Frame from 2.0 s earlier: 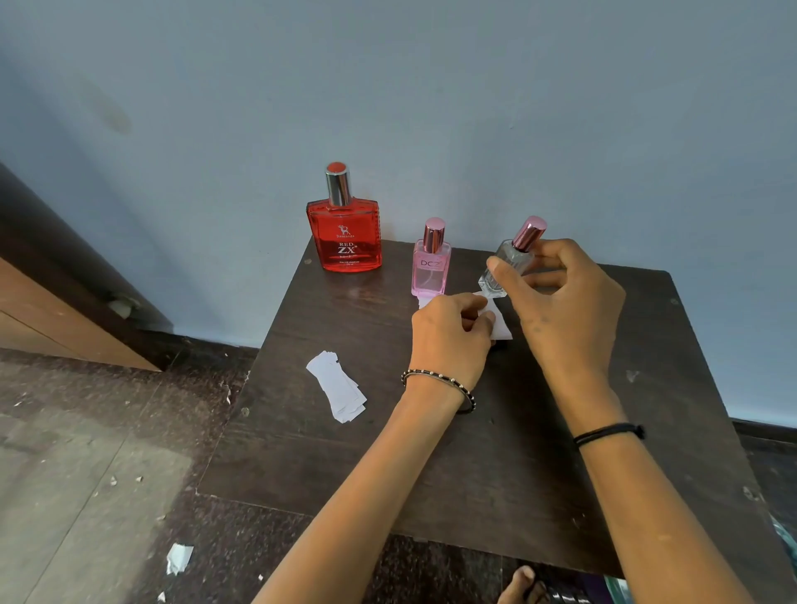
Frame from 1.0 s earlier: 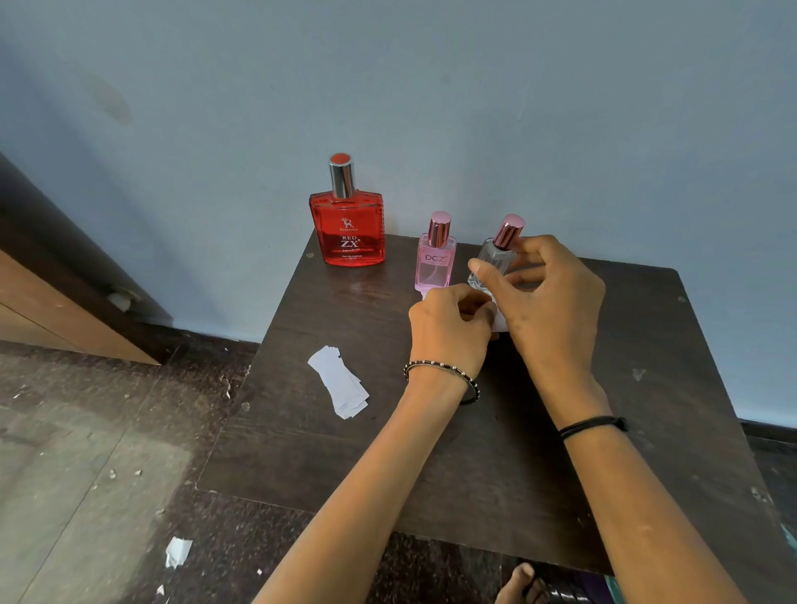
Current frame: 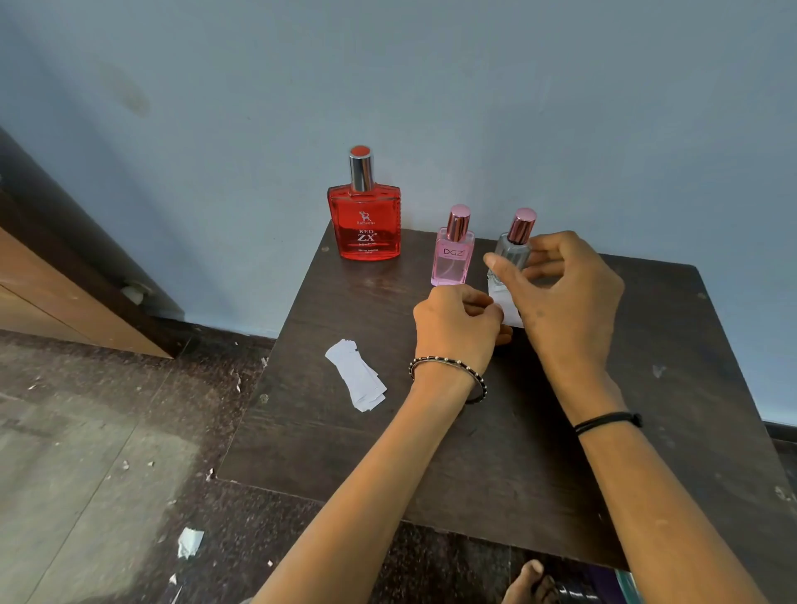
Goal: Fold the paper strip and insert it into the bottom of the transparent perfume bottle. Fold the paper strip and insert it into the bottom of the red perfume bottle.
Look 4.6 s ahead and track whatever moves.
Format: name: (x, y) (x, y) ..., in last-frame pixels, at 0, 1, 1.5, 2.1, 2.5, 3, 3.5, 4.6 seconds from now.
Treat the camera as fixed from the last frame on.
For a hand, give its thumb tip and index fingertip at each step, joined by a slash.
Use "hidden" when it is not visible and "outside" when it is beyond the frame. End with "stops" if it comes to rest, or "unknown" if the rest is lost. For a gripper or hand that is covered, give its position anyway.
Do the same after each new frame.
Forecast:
folded white paper strip: hidden hidden hidden hidden hidden (360, 357) (367, 349) (367, 324)
left hand: (488, 310)/(490, 305) (464, 307)/(475, 309) (341, 308)/(349, 313) (340, 336)/(348, 333) (342, 335)/(350, 330) (337, 347)/(353, 333) (365, 372)/(352, 336) (367, 319)/(374, 336)
right hand: (491, 250)/(527, 240) (530, 294)/(537, 302) (393, 404)/(397, 369) (360, 400)/(361, 355) (362, 395)/(362, 367) (374, 355)/(371, 345) (384, 343)/(386, 339) (371, 352)/(368, 330)

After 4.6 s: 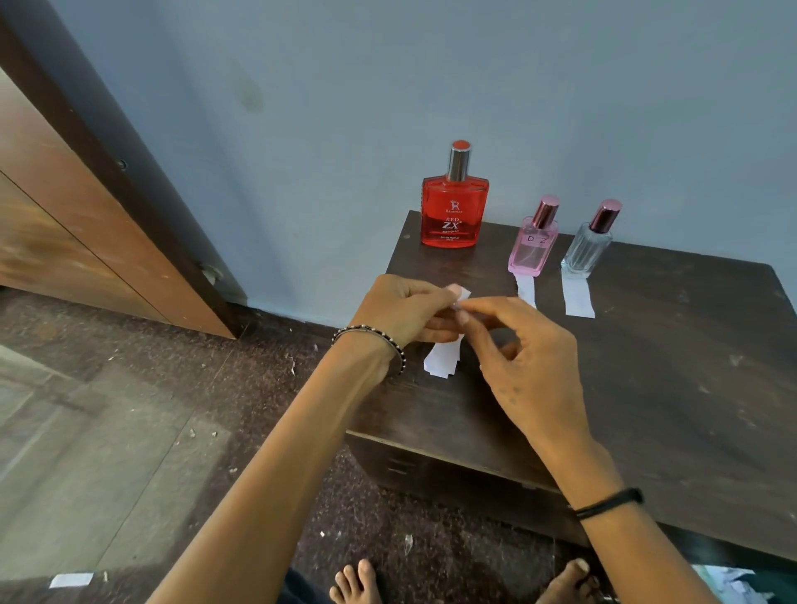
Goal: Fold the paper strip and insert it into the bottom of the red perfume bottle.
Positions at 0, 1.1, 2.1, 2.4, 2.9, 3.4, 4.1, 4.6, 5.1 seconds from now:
red perfume bottle: (453, 212) (449, 200) (516, 329) (521, 342) (549, 333) (567, 358) (612, 338) (588, 352) (601, 354)
silver cap with red top: (458, 161) (456, 158) (510, 246) (512, 256) (542, 254) (508, 235) (513, 253) (518, 256) (518, 256)
folded white paper strip: (458, 295) (413, 283) (485, 272) (492, 269) (505, 264) (517, 260) (534, 274) (538, 277) (541, 278)
left hand: (457, 291)/(460, 308) (393, 264)/(403, 255) (489, 230)/(497, 265) (525, 257)/(522, 277) (556, 252)/(550, 278) (521, 220)/(522, 253) (520, 238)/(523, 263) (524, 244)/(530, 261) (525, 244)/(531, 261)
right hand: (465, 318)/(461, 299) (408, 206)/(475, 173) (468, 343)/(549, 265) (465, 353)/(548, 281) (486, 342)/(573, 281) (543, 368)/(571, 297) (593, 343)/(573, 281) (578, 349)/(537, 304) (577, 330)/(588, 249)

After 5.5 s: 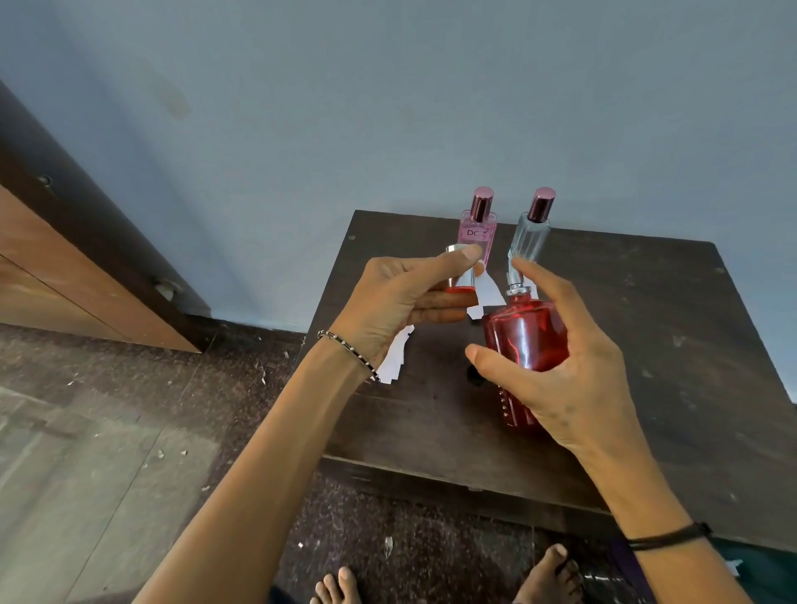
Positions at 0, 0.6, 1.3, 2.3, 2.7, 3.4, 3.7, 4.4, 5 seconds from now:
red perfume bottle: (528, 355) (509, 347) (505, 346) (574, 339) (532, 352) (492, 339) (498, 343) (508, 335) (516, 330)
silver cap with red top: (461, 269) (466, 276) (461, 278) (454, 260) (445, 256) (465, 259) (463, 262) (474, 257) (494, 248)
folded white paper strip: (487, 288) (482, 311) (477, 314) (480, 280) (474, 272) (492, 265) (489, 267) (501, 264) (513, 286)
left hand: (469, 259)/(478, 273) (472, 266)/(474, 288) (468, 265)/(475, 284) (462, 248)/(470, 257) (450, 240)/(462, 261) (471, 249)/(476, 284) (472, 250)/(461, 292) (489, 250)/(492, 291) (496, 229)/(491, 283)
right hand: (471, 355)/(526, 258) (459, 364)/(504, 274) (454, 367)/(496, 282) (597, 284)/(516, 285) (543, 305)/(487, 313) (496, 337)/(488, 325) (501, 332)/(496, 326) (516, 319)/(509, 318) (526, 320)/(518, 314)

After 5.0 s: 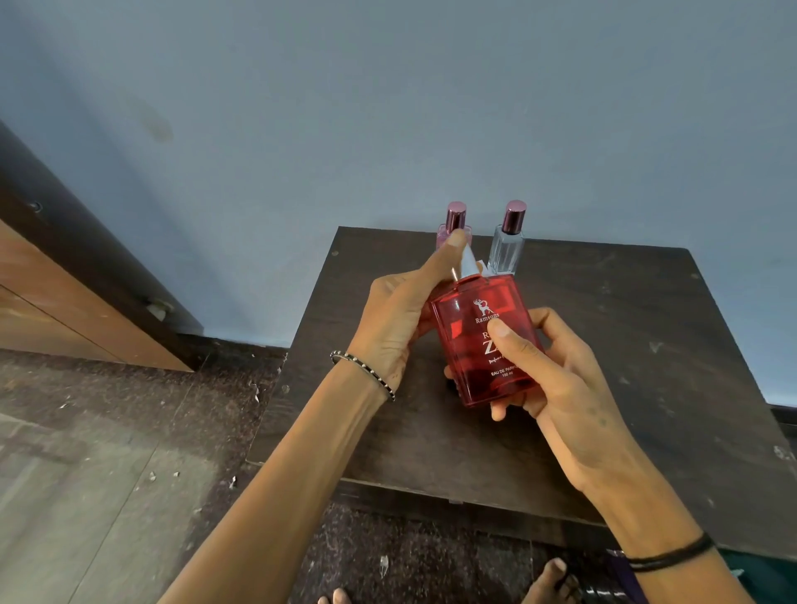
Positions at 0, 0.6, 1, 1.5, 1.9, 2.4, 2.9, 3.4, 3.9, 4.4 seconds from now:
red perfume bottle: (487, 339) (585, 343) (680, 333) (673, 259) (635, 247) (629, 255) (624, 258) (615, 258) (599, 255) (602, 255)
silver cap with red top: (463, 259) (577, 256) (707, 242) (711, 190) (670, 183) (654, 199) (646, 204) (635, 203) (619, 200) (622, 198)
folded white paper strip: (486, 296) (501, 316) (543, 339) (592, 312) (597, 303) (605, 304) (606, 308) (592, 306) stops
left hand: (464, 241)/(464, 293) (488, 290)/(489, 293) (523, 334)/(533, 314) (572, 306)/(552, 285) (583, 285)/(557, 276) (584, 290)/(547, 262) (582, 308)/(547, 284) (564, 309)/(547, 284) (550, 299)/(545, 292) (550, 343)/(547, 337)
right hand: (494, 328)/(491, 323) (568, 337)/(574, 305) (640, 315)/(671, 287) (634, 259)/(664, 226) (610, 252)/(626, 216) (605, 258)/(618, 228) (602, 265)/(617, 226) (592, 264)/(610, 226) (583, 278)/(608, 236) (588, 355)/(621, 315)

